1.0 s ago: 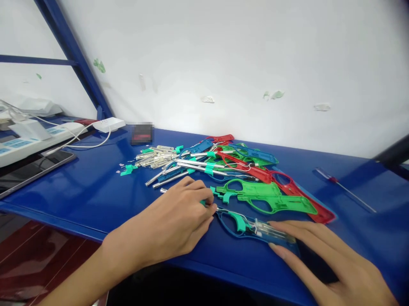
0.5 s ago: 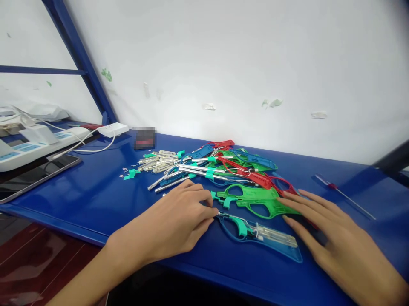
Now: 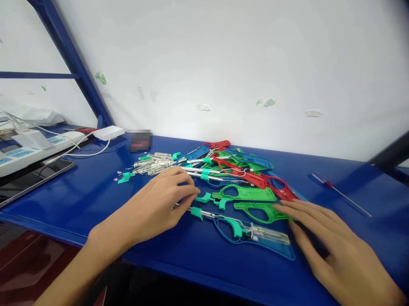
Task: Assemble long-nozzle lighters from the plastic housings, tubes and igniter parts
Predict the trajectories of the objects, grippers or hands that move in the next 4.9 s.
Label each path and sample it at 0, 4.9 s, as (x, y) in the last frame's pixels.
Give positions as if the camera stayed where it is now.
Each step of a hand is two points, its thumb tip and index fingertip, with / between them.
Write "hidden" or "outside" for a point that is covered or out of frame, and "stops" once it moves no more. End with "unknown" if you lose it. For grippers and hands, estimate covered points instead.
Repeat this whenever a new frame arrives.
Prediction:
left hand: (196, 194)/(201, 199) (211, 208)/(222, 184)
right hand: (290, 228)/(277, 208) (305, 254)/(291, 234)

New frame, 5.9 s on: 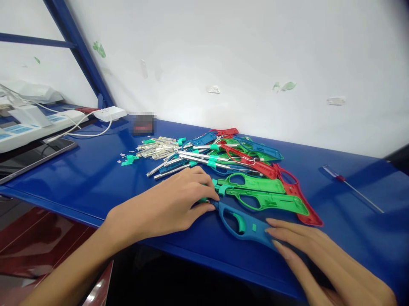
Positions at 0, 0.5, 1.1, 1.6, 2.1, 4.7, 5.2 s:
blue lighter body with metal nozzle: (243, 227) (243, 228) (243, 229) (245, 228) (247, 227) (259, 234) (261, 234)
blue housing cover: (257, 228) (260, 231) (259, 231) (261, 231) (263, 227) (284, 244) (281, 241)
left hand: (216, 208)/(220, 209) (217, 209)/(218, 211) (216, 209)/(216, 213) (205, 211)/(213, 214) (202, 211)/(213, 215) (238, 223)/(243, 223) (237, 222)/(248, 220)
right hand: (282, 251)/(269, 234) (278, 251)/(271, 232) (277, 249)/(273, 230) (277, 253)/(272, 232) (282, 250)/(275, 226) (303, 262)/(292, 241) unknown

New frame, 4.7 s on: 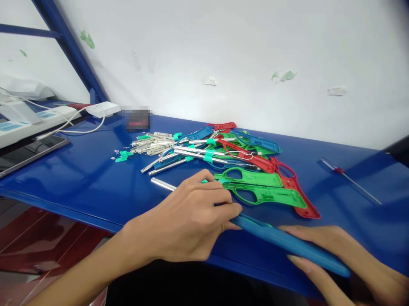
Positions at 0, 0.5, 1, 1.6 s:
blue housing cover: (281, 237) (278, 235) stops
left hand: (234, 217)/(240, 217) (233, 217)/(244, 214) (240, 224)/(242, 213) (244, 225)/(245, 220)

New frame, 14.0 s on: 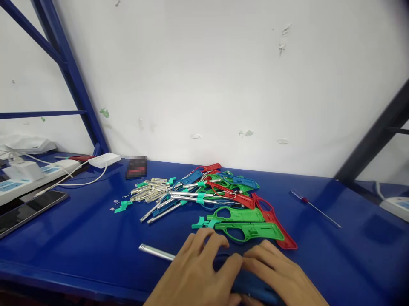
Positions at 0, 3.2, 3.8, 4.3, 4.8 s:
blue lighter body with metal nozzle: (233, 270) (233, 273) (233, 273) (227, 274) (218, 270)
blue housing cover: (249, 281) (250, 280) (250, 280) (259, 287) (239, 279)
screwdriver with clear and red handle: (312, 206) (312, 206) (307, 210) (314, 210) (358, 255)
left hand: (233, 288)/(238, 262) (127, 197)/(123, 195) (145, 191)/(148, 192) (249, 282)/(274, 285) (280, 282)/(305, 272)

